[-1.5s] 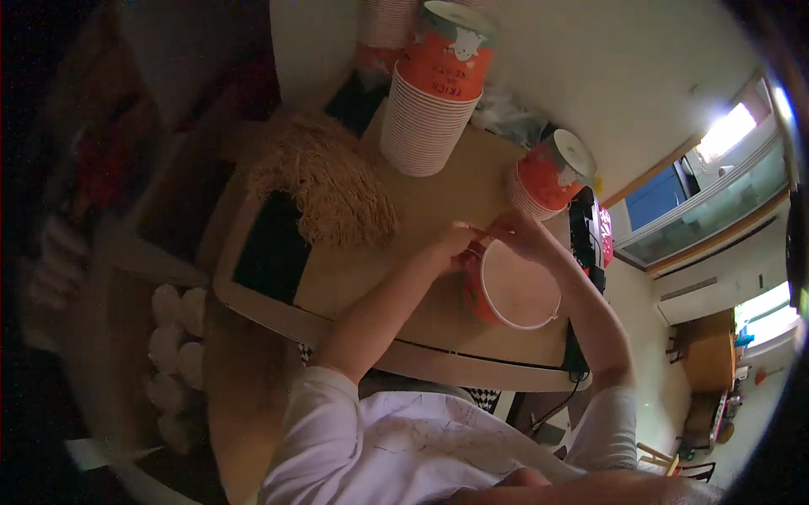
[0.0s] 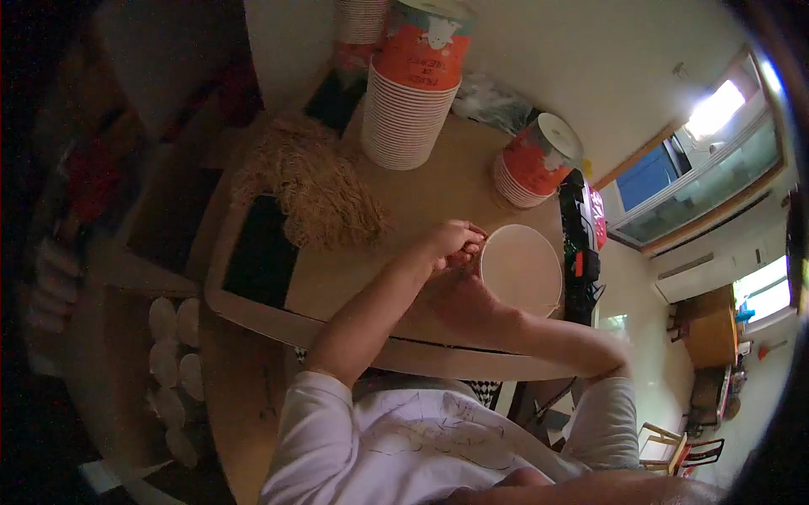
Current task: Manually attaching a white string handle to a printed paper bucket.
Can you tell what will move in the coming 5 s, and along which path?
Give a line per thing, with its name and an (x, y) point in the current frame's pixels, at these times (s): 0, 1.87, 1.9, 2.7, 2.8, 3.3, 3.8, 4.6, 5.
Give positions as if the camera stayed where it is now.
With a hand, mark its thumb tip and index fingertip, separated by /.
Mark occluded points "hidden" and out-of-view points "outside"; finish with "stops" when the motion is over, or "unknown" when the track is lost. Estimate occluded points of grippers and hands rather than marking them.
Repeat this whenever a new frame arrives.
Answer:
orange printed paper bucket: (514, 273) (494, 300) (494, 301) (497, 303) (496, 304) (495, 309) stops
left hand: (481, 236)/(482, 239) (491, 242)/(493, 237) (491, 242)/(493, 237) (496, 243)/(491, 241) (495, 238)/(491, 239) (484, 232)/(488, 242) stops
right hand: (457, 306)/(452, 296) (498, 234)/(498, 236) (498, 234)/(499, 236) (500, 234)/(501, 237) (499, 236)/(500, 238) (498, 243)/(499, 242) stops

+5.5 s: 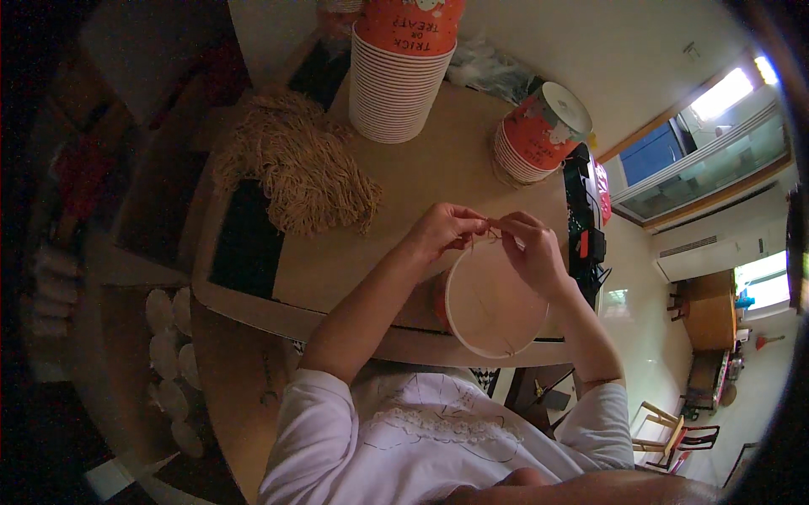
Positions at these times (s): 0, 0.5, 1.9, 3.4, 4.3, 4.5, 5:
left hand: (484, 223)/(487, 223) (488, 226)/(485, 224) (482, 222)/(479, 219) (482, 218)/(482, 218) (474, 209)/(476, 211) (474, 209)/(476, 211) (482, 226)/(478, 211)
right hand: (507, 233)/(497, 221) (494, 227)/(491, 226) (492, 220)/(490, 216) (494, 223)/(496, 221) (486, 229)/(487, 229) (486, 228)/(485, 229) (489, 221)/(486, 219)

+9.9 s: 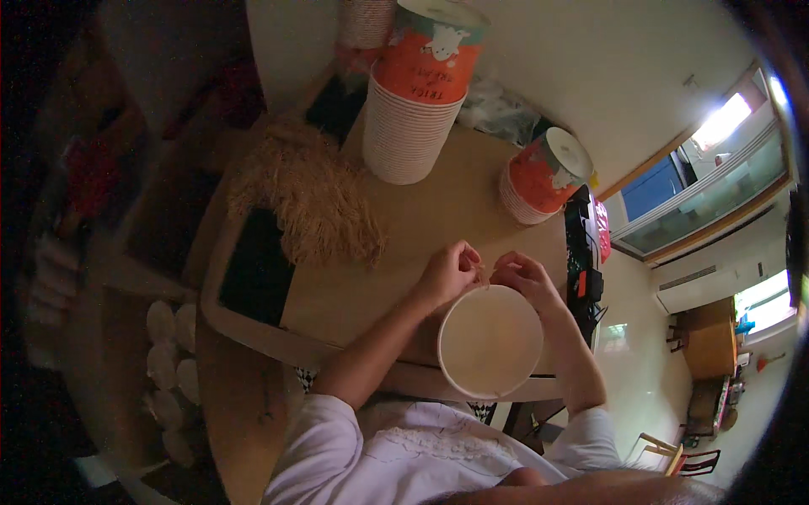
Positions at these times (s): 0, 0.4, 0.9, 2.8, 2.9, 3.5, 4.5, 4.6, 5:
orange printed paper bucket: (490, 341) (489, 345) (490, 341) (480, 341) (480, 341) (475, 341) stops
thin string handle: (488, 333) (492, 336) (494, 332) (464, 329) stops
left hand: (475, 270)/(473, 261) (481, 275)/(474, 257) (474, 270)/(467, 254) (473, 268)/(472, 259) (473, 269)/(473, 262) (466, 271)/(466, 266) (457, 269)/(453, 257) stops
right hand: (500, 273)/(496, 270) (490, 271)/(489, 271) (484, 267)/(481, 265) (484, 278)/(483, 279) (484, 278)/(483, 278) (476, 283)/(479, 273) (473, 279)/(477, 268) (472, 278)/(475, 267) (471, 277)/(470, 267)

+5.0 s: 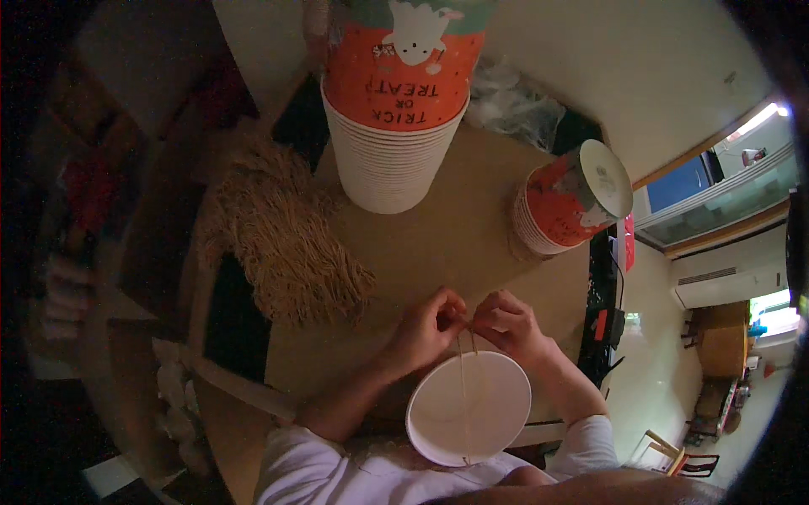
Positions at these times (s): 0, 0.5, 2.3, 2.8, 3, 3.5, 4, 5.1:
orange printed paper bucket: (468, 408) (469, 403) (451, 418) (452, 420) (459, 424) (467, 427) (467, 430) (487, 379)
thin string handle: (464, 394) (468, 388) (439, 402) (442, 405) (448, 412) (454, 415) (452, 417) (428, 407)
left hand: (462, 323)/(457, 310) (462, 321)/(456, 310) (472, 360)/(477, 356) (474, 357)/(477, 351) (475, 356)/(476, 349) (475, 359)/(470, 355) (471, 356)/(468, 353) (451, 353)/(448, 347)
right hand: (476, 335)/(474, 327) (481, 342)/(480, 333) (491, 373)/(486, 364) (490, 367)/(491, 364) (490, 370)/(491, 367) (491, 362)/(487, 367) (488, 369)/(486, 373) (545, 346)/(538, 348)

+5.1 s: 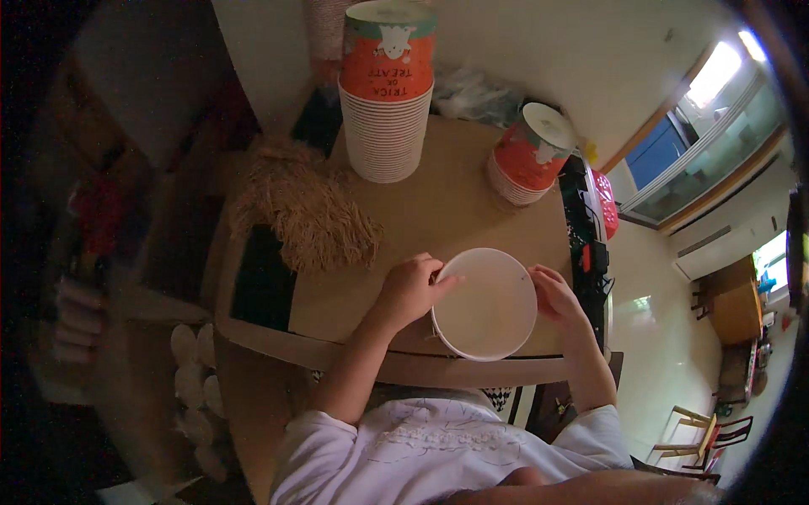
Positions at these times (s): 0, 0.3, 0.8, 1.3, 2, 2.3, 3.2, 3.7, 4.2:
orange printed paper bucket: (484, 304) (492, 312) (498, 311) (500, 316) (495, 309) (506, 287) (566, 121) (544, 136) (537, 144)
thin string handle: (434, 332) (437, 323) (441, 316) (444, 308) hidden hidden hidden hidden hidden
left hand: (446, 274)/(443, 273) (468, 268)/(462, 264) (443, 262)/(446, 254) (440, 326)/(438, 323) (451, 330)/(470, 303) (452, 322)/(464, 288) (442, 290)/(442, 287) stops
right hand: (532, 272)/(527, 277) (546, 253)/(539, 245) (482, 248)/(478, 247) (485, 260)/(490, 262) (518, 245)/(512, 241) (554, 251)/(542, 232) (608, 137)/(604, 121) (580, 143)/(576, 127) (570, 153)/(565, 139)

